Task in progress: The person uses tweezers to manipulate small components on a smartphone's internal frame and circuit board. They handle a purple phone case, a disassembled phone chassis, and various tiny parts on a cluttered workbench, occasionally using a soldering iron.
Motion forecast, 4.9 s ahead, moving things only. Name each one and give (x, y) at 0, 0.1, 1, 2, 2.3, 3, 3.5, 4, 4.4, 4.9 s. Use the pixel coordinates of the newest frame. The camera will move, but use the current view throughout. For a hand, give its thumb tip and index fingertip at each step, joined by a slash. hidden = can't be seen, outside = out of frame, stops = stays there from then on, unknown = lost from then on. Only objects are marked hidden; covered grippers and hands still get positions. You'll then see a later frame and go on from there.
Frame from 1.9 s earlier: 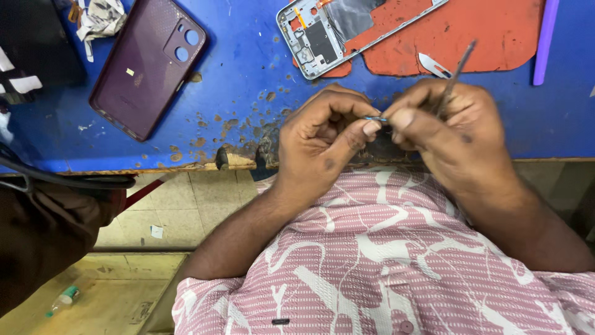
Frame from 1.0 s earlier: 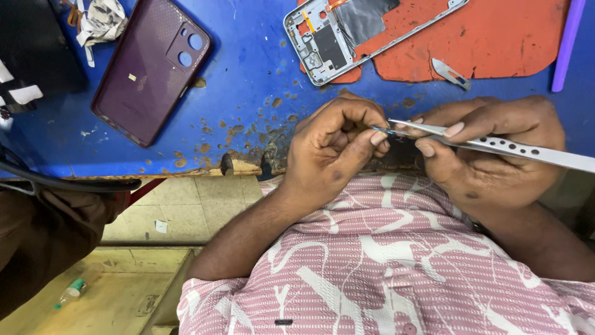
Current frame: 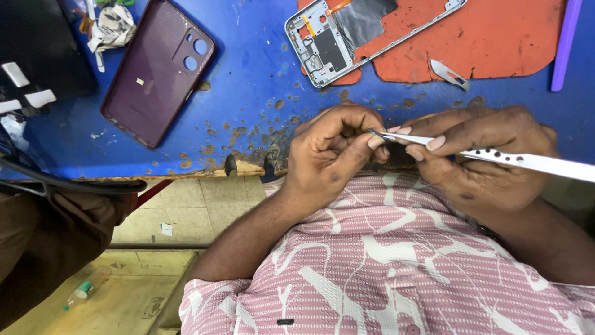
metal tweezers: (493, 155) (494, 155) (474, 169) (479, 180) (474, 180) (450, 189) (457, 175) (444, 182) (497, 130) (522, 75)
small blue phone side button: (378, 135) (378, 134) (371, 136) (376, 139) (374, 139) (372, 141) (372, 137) (371, 135) (374, 140) (319, 104)
left hand: (373, 140)/(376, 127) (374, 140)/(377, 127) (367, 141)/(372, 131) (373, 144)/(376, 134) (373, 144)/(376, 134) (371, 147)/(376, 136) (372, 145)/(375, 133) (368, 141)/(373, 133) (370, 144)/(372, 135) (263, 95)/(268, 73)
right hand: (418, 152)/(437, 135) (417, 151)/(436, 136) (407, 162)/(411, 152) (412, 172)/(411, 153) (408, 162)/(409, 153) (399, 175)/(410, 157) (395, 160)/(420, 141) (397, 153)/(416, 146) (437, 116)/(464, 106) (458, 75)/(479, 75)

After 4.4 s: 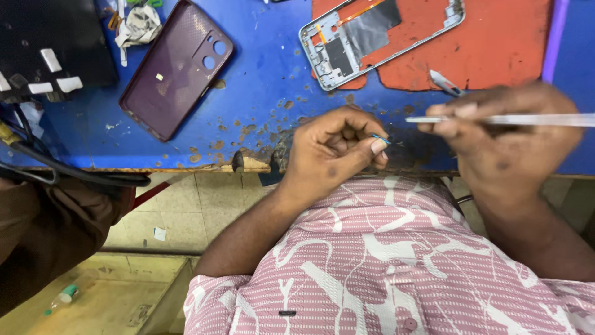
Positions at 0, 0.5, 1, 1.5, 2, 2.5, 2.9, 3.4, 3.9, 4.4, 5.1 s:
metal tweezers: (507, 120) (529, 75) (502, 90) (555, 78) outside (553, 56) (539, 57) stops
small blue phone side button: (380, 139) (331, 102) (278, 63) stops
scalpel blade: (446, 84) (446, 84) (446, 84) (446, 84) (446, 84) (446, 84) (442, 86) (409, 104) (411, 102) stops
left hand: (376, 143)/(379, 134) (275, 91)/(283, 70) (401, 130)/(400, 108) (392, 120)/(394, 110) (387, 125)/(388, 114) (378, 121)/(384, 113) (376, 117)/(374, 109) (386, 118)/(384, 116) (391, 117)/(389, 120) (393, 118)/(393, 121) (396, 119)/(394, 121)
right hand: (443, 117)/(468, 108) (463, 80)/(482, 81) (443, 101)/(458, 99) (525, 86)/(521, 88) (557, 88)/(552, 76) (518, 89)/(534, 75) (443, 94)/(458, 88) (416, 113)/(421, 102) (417, 111)/(425, 100) stops

